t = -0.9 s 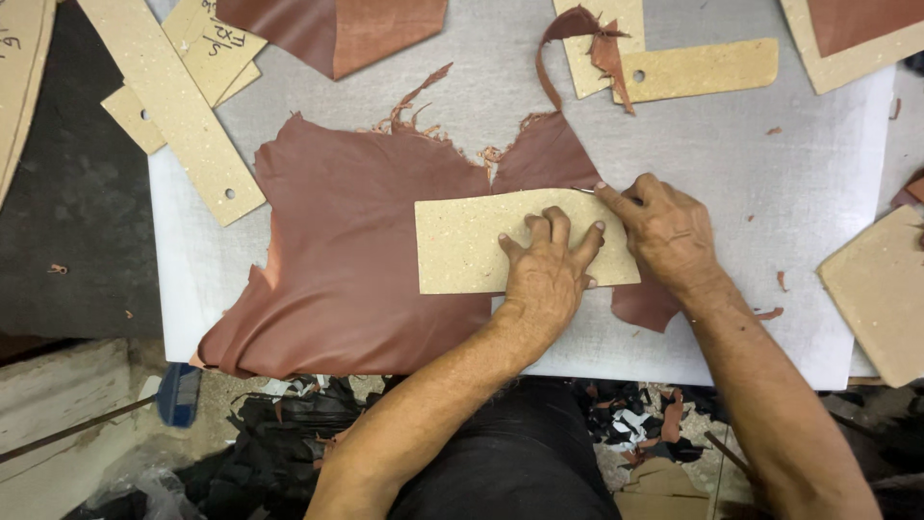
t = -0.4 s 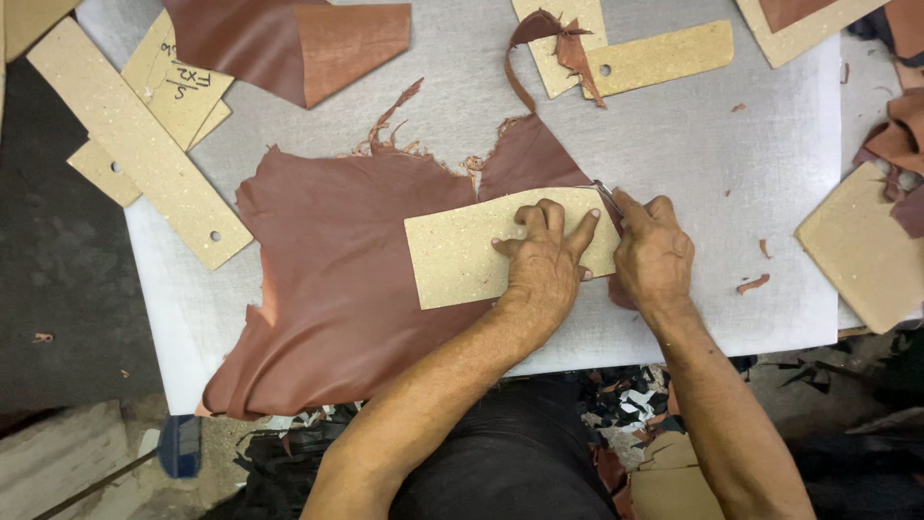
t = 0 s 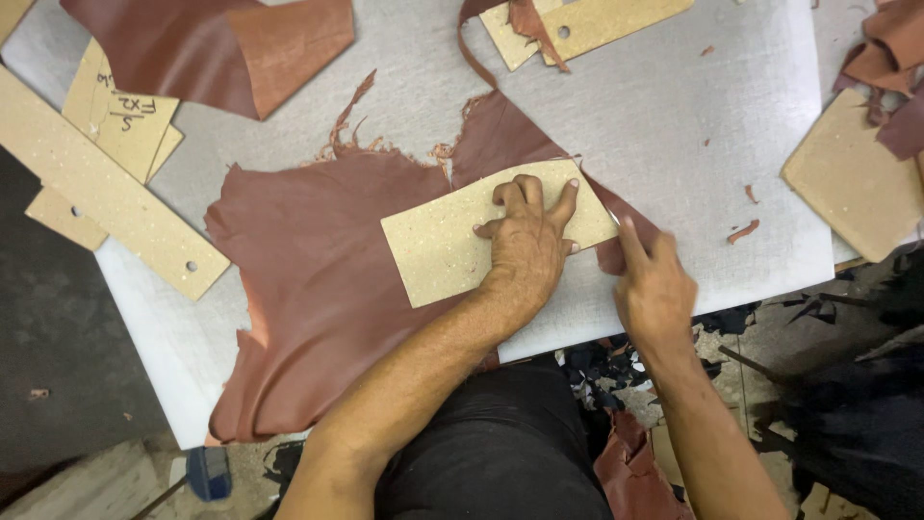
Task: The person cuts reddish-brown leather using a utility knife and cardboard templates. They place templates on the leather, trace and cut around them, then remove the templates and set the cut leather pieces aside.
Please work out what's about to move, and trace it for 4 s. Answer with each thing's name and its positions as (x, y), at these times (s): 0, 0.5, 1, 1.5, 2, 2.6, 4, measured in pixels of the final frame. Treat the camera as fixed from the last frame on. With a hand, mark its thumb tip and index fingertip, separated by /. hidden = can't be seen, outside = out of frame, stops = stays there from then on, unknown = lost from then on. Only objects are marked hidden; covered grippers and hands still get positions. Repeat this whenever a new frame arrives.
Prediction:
metal utility knife: (618, 224) (522, 238) (424, 252) (422, 261) (438, 282) (459, 308) (558, 214)
curved cardboard template with a hole: (495, 231) (509, 225) (533, 215) (543, 215) (551, 210) (525, 217) (339, 107)
triangular leather offcut: (640, 228) (673, 260) (673, 260) (673, 260) (673, 260) (673, 260) hidden
left hand: (573, 248)/(569, 180) (520, 215)/(530, 195) (478, 188)/(499, 186) (482, 181)/(510, 178) (490, 184)/(519, 176) (447, 224)/(521, 170) (364, 181)/(312, 129)
right hand: (630, 264)/(626, 227) (730, 276)/(718, 259) (432, 268)/(430, 237) (420, 261)/(421, 240) (427, 268)/(431, 251) (483, 319)/(456, 302) (567, 214)/(579, 211)

